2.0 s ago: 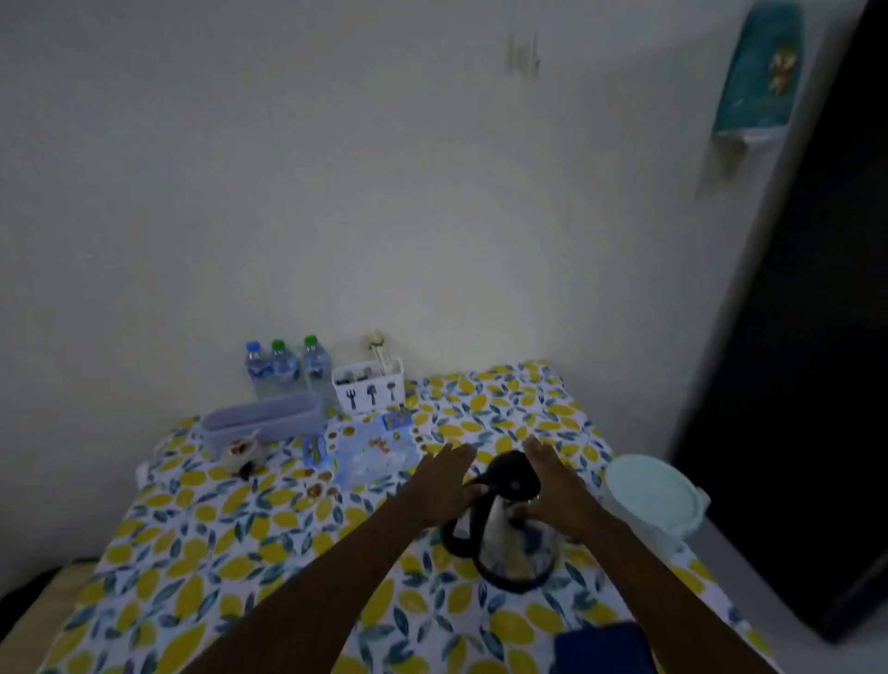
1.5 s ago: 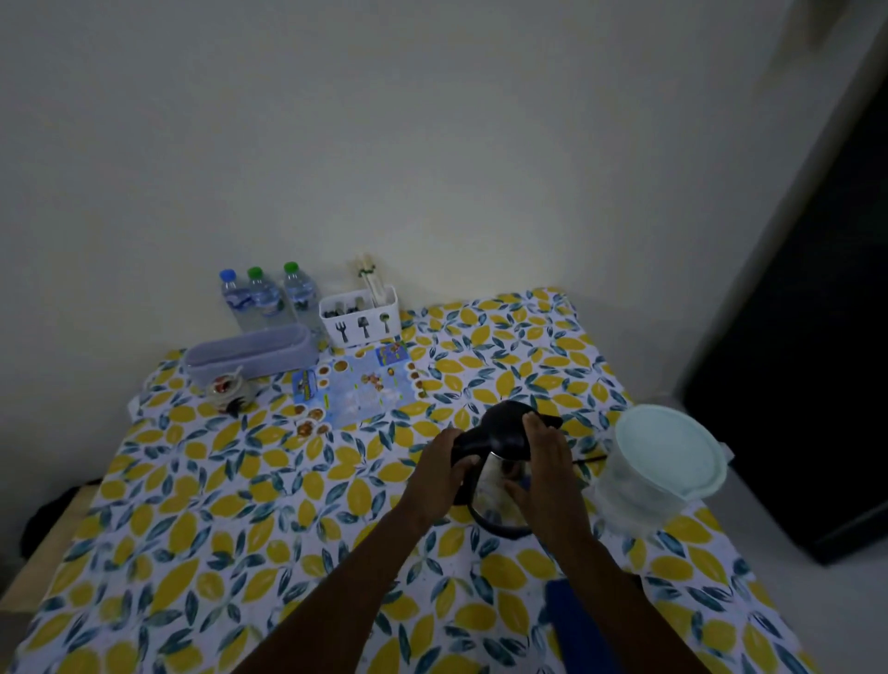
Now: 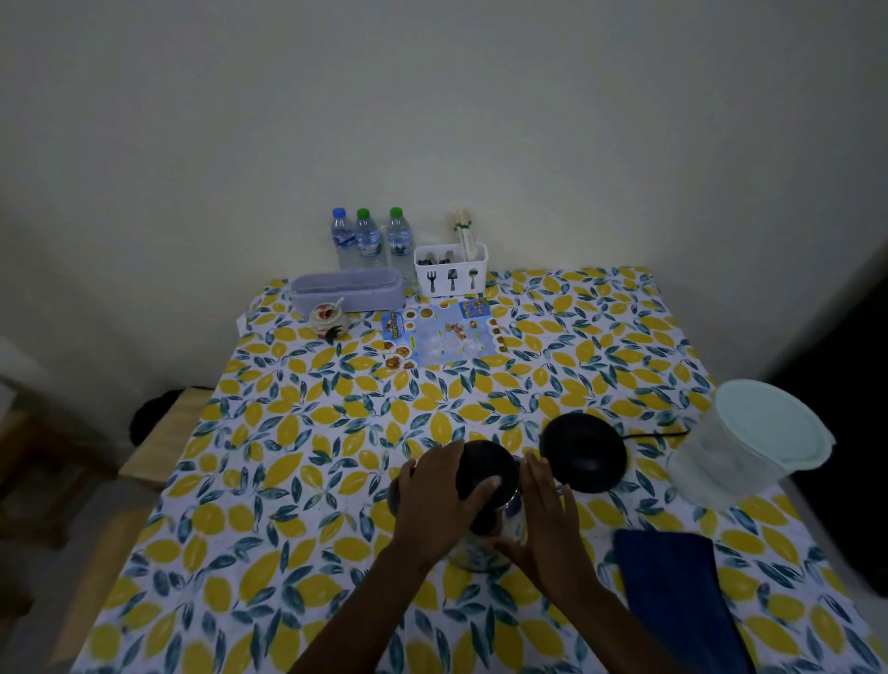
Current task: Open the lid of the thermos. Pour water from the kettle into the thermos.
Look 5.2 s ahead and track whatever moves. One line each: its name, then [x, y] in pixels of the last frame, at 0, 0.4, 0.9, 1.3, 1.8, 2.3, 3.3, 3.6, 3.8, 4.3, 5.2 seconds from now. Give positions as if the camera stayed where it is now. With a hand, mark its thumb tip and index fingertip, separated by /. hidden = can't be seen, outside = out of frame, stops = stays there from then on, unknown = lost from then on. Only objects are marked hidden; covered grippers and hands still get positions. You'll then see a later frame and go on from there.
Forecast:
steel kettle-style thermos with black lid and handle: [486, 511] [496, 508] [479, 512] [477, 511] [471, 499] stops
clear plastic pitcher with mint lid: [749, 443] [749, 443] [749, 443] [749, 443] [749, 443] [749, 443] [743, 439] [746, 443] [730, 452] [651, 467] [583, 461]
left hand: [497, 478]/[465, 441] [495, 469]/[468, 453] [402, 467]/[418, 460] [370, 453]/[372, 434] [592, 514]/[589, 462] [800, 484]/[787, 437] [792, 478]/[787, 424] [796, 487]/[792, 438] [796, 493]/[778, 444] [721, 491]/[673, 443] [605, 457]/[565, 397]
right hand: [485, 525]/[523, 458] [483, 532]/[524, 460] [486, 539]/[526, 459] [489, 535]/[525, 464] [641, 560]/[666, 524] [848, 508]/[844, 503] [810, 428]/[794, 439] [825, 446]/[814, 453] [809, 453]/[807, 461] [720, 437]/[721, 452] [600, 388]/[607, 395]

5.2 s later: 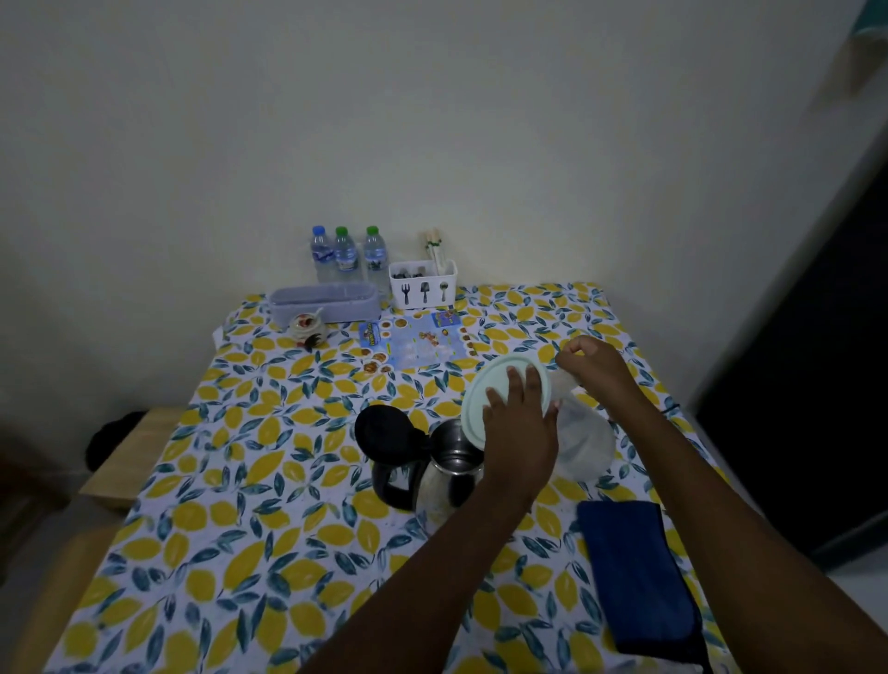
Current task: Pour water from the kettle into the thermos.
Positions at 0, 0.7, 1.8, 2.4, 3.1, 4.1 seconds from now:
clear plastic pitcher with mint lid: [544, 420] [540, 416] [547, 411] [546, 414] [575, 429] [671, 410]
left hand: [558, 398]/[527, 366] [548, 391]/[511, 363] [548, 388]/[510, 359] [554, 393]/[517, 359] [623, 423]/[606, 384] [706, 445]/[702, 407]
right hand: [555, 358]/[562, 365] [538, 352]/[548, 357] [534, 343]/[548, 349] [547, 348]/[558, 354] [631, 387]/[629, 395] [724, 399]/[720, 402]

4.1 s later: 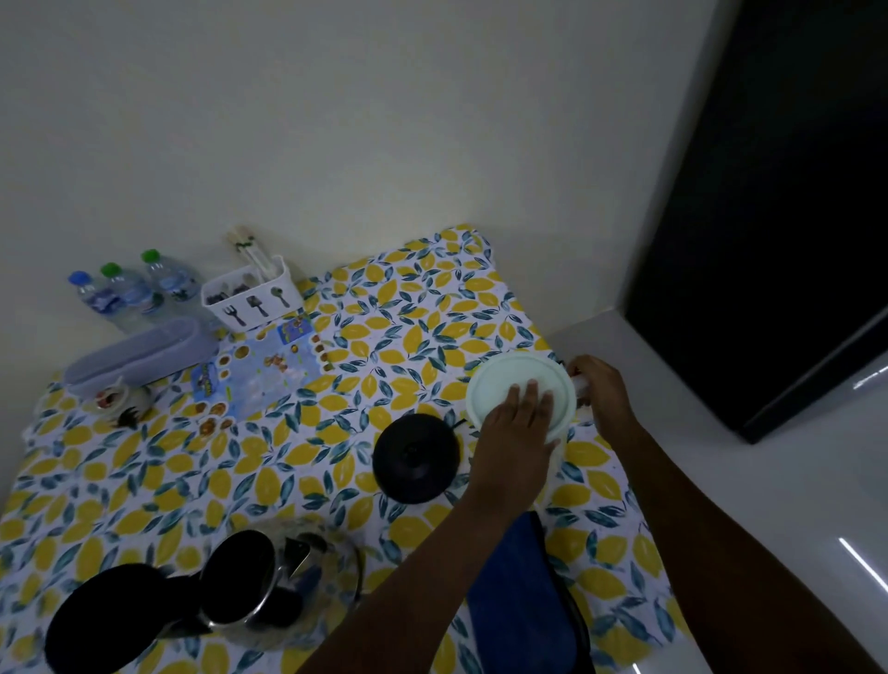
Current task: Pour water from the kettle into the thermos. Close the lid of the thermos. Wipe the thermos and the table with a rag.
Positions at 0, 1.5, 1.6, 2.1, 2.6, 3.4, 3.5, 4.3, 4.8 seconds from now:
steel kettle-style thermos with black lid and handle: [275, 581] [275, 581] [281, 586] [267, 606] [280, 605] [248, 606] [248, 606] [248, 606] [269, 599]
clear plastic pitcher with mint lid: [520, 409] [543, 415] stops
dark blue rag: [527, 605] [527, 605] [527, 605] [527, 605] [527, 605] [527, 605] [527, 605] [430, 568] [309, 536]
left hand: [556, 453]/[547, 404] [158, 629]/[158, 581] [120, 632]/[109, 589] [166, 625]/[130, 557] [253, 594]/[239, 530] [366, 592]/[371, 547] [397, 597]/[401, 553] [338, 577]/[348, 546] [248, 567]/[240, 528]
right hand: [579, 375]/[574, 381] outside/[309, 559] [255, 668]/[309, 553] [263, 654]/[294, 551] [277, 655]/[299, 551] [401, 631]/[432, 548] [433, 629]/[463, 551] [422, 557]/[421, 517] [270, 495]/[265, 514]

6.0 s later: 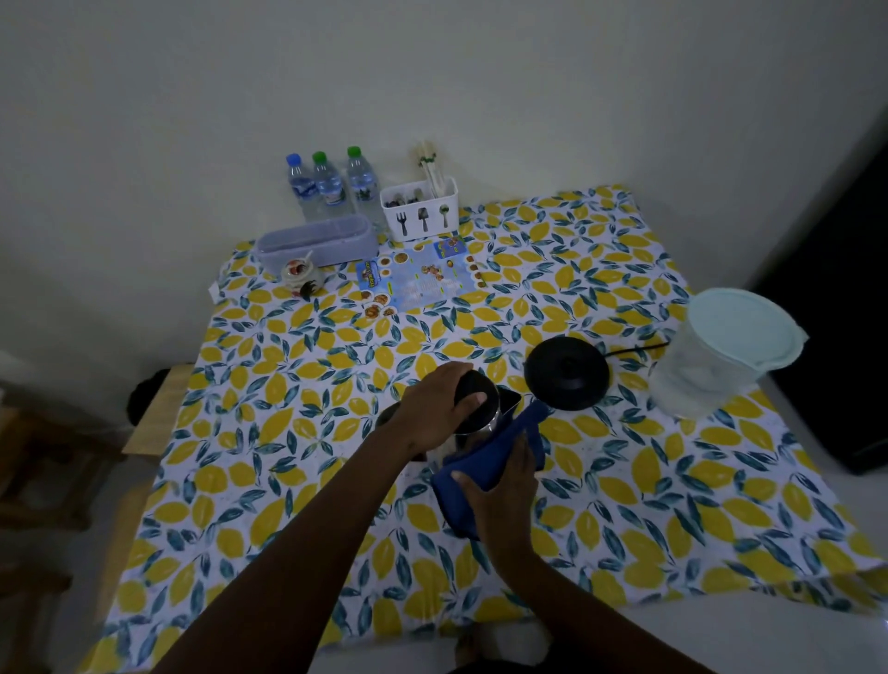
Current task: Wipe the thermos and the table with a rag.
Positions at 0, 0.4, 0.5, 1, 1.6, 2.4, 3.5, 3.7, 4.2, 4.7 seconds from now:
steel kettle-style thermos with black lid and handle: [468, 431] [467, 428] [468, 431] [462, 434] [437, 385] stops
dark blue rag: [486, 466] [481, 466] [485, 473] [503, 479] [550, 455] [503, 465] [477, 498] [498, 527] [512, 477] [553, 515]
left hand: [480, 394]/[469, 365] [481, 395]/[469, 362] [482, 400]/[466, 361] [439, 427]/[416, 411] [408, 380]/[392, 382] [381, 438]/[369, 416] [409, 574]/[365, 515] [407, 573]/[364, 516] [408, 574]/[364, 516] [427, 570]/[389, 509]
right hand: [449, 466]/[513, 429] [447, 471]/[519, 436] [458, 477]/[519, 446] [477, 480]/[518, 437] [536, 477]/[534, 426] [471, 483]/[468, 463] [450, 532]/[443, 499] [478, 563]/[465, 533] [478, 488]/[474, 450] [540, 541]/[524, 505]

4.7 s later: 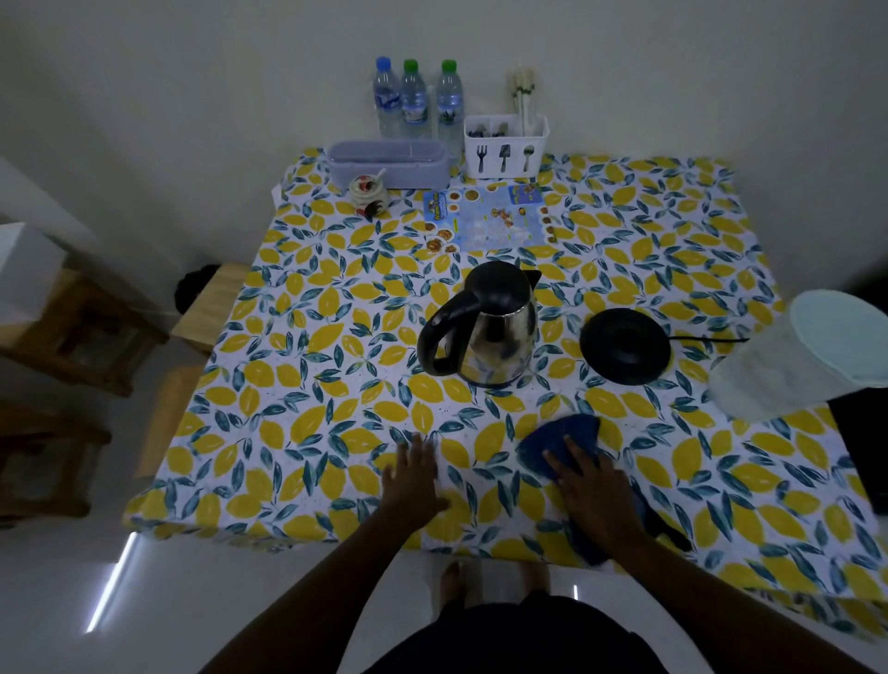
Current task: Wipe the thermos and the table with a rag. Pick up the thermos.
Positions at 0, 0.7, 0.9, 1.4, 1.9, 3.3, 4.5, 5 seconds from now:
dark blue rag: [583, 479] [542, 483] [603, 478] [557, 445] [581, 462] [744, 494] [721, 449] [721, 449]
left hand: [453, 501]/[425, 438] [463, 526]/[437, 447] [465, 526]/[438, 447] [466, 527]/[438, 447] [465, 528]/[432, 449] [603, 498]/[594, 447] [489, 353]/[471, 319] [469, 317]/[456, 326]
right hand: [566, 500]/[555, 464] [533, 526]/[515, 483] [585, 494]/[575, 450] [526, 456]/[512, 416] [559, 481]/[545, 437] [685, 488]/[689, 466] [528, 375]/[544, 313] [497, 334]/[501, 269]

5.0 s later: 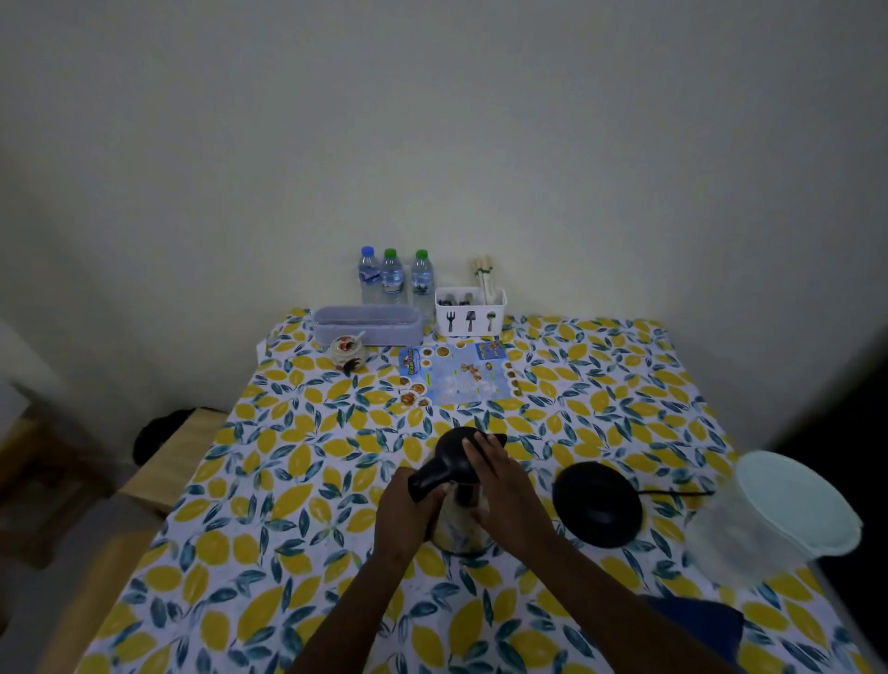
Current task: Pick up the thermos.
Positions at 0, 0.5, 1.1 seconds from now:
steel kettle-style thermos with black lid and handle: [462, 493] [527, 474] [612, 476]
left hand: [440, 484]/[427, 495] [526, 458]/[502, 461] [606, 449]/[585, 445]
right hand: [468, 502]/[468, 438] [534, 482]/[554, 421] [619, 487]/[641, 424]

